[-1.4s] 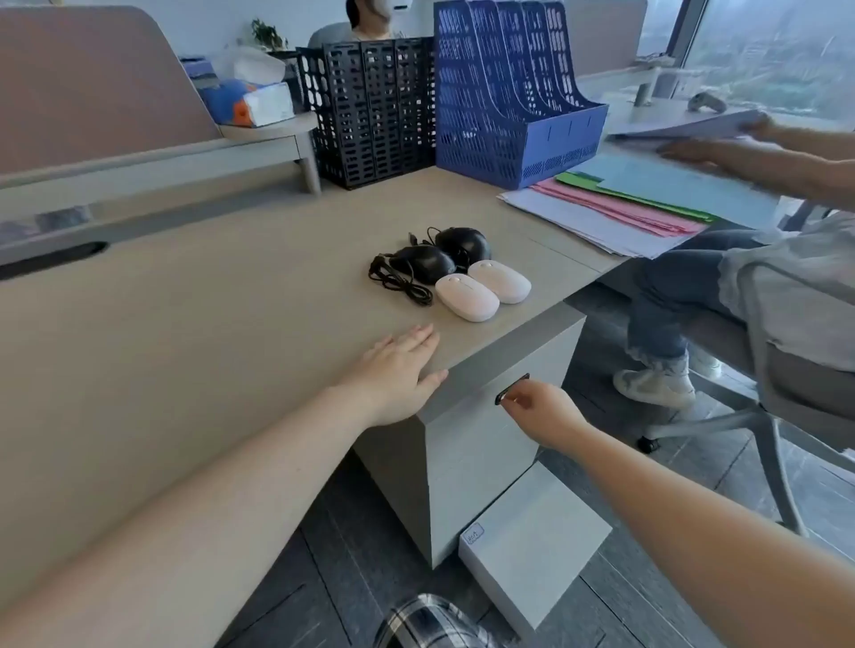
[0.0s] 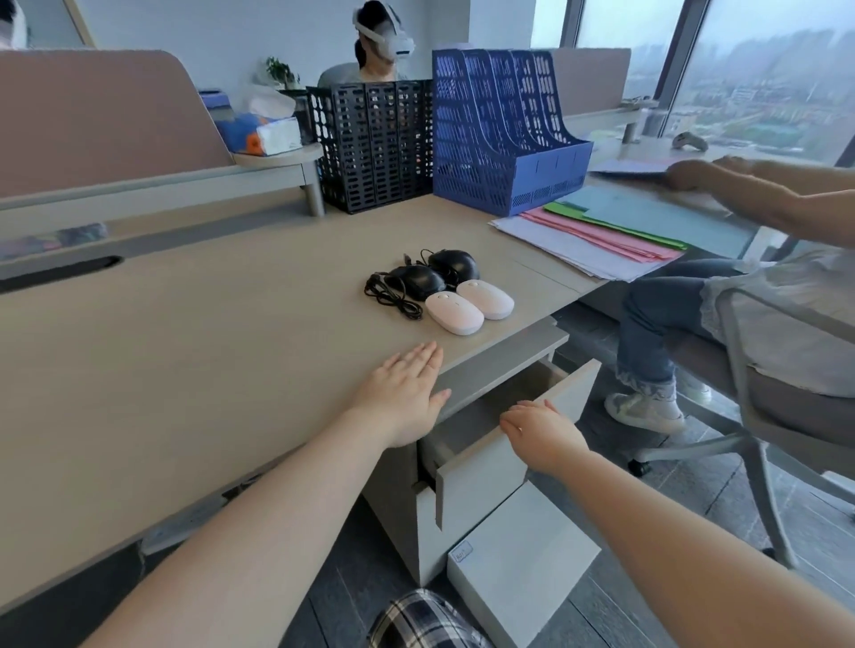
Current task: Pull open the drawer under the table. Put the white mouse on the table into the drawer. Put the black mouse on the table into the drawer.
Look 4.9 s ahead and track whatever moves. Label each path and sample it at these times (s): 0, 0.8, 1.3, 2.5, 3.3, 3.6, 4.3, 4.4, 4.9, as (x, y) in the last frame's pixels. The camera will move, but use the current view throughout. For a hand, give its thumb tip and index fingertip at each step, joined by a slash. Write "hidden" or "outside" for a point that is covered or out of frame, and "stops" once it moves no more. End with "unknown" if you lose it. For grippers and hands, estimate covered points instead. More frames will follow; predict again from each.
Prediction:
light wooden drawer: (500, 434) (571, 513) (576, 501) stops
white wireless mouse: (454, 313) (454, 313) (454, 313) (515, 343) (519, 461) (514, 458) (502, 454) stops
white wireless mouse: (485, 298) (485, 298) (485, 298) (553, 329) (535, 437) (524, 434) (530, 438) stops
left hand: (445, 383)/(438, 340) (446, 412)/(433, 364) (444, 371)/(433, 342) (541, 358)/(490, 310) (531, 471)/(500, 437) (530, 474)/(492, 426) (540, 377)/(529, 375) (524, 345)/(513, 339) (448, 297)/(430, 258)
right hand: (507, 417)/(501, 431) (648, 525)/(674, 569) (552, 410)/(566, 437) (554, 349)/(560, 335) (536, 451)/(547, 424) (523, 451)/(528, 425) (540, 342)/(535, 335) (527, 320)/(524, 310) (446, 289)/(459, 247)

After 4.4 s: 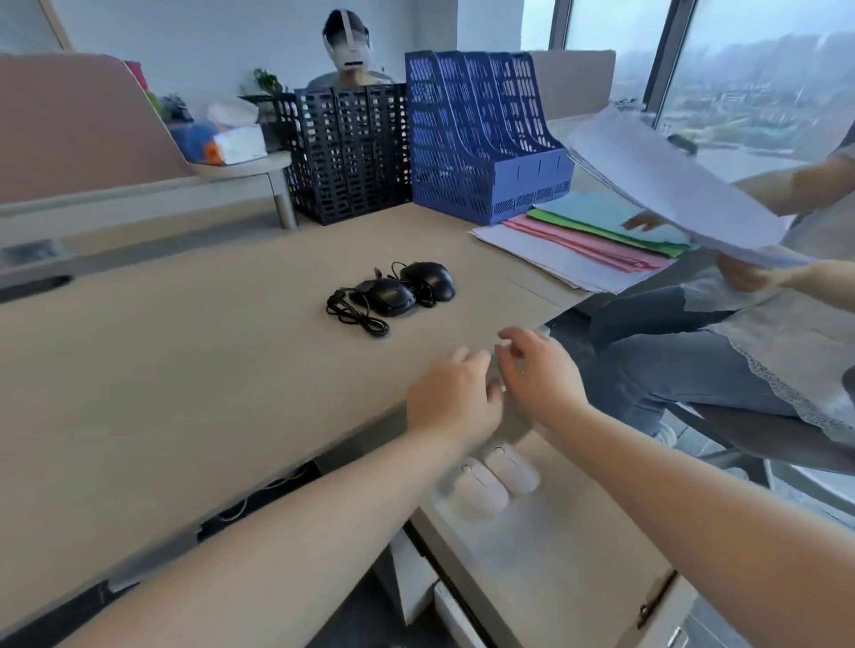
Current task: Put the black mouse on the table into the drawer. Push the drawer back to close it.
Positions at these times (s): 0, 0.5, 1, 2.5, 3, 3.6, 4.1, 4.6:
light wooden drawer: (561, 554) (561, 554) (561, 554) (561, 554) (561, 554) (561, 554) (579, 575) (529, 521)
black wired mouse: (382, 297) (381, 298) (379, 298) (531, 526) (537, 556) (543, 566) stops
black wired mouse: (426, 282) (425, 284) (427, 290) (580, 511) (565, 526) (579, 533) stops
left hand: (495, 371)/(484, 364) (418, 315)/(398, 272) (404, 313)/(399, 284) (554, 549)/(553, 515) (575, 596)/(548, 537) (547, 562)/(531, 527) (494, 425)/(485, 393) (423, 357)/(394, 333)
right hand: (500, 341)/(498, 329) (415, 306)/(430, 259) (420, 304)/(427, 276) (577, 530)/(569, 502) (563, 538)/(546, 500) (599, 478)/(587, 456) (686, 538)/(746, 513) (624, 501)/(659, 472)

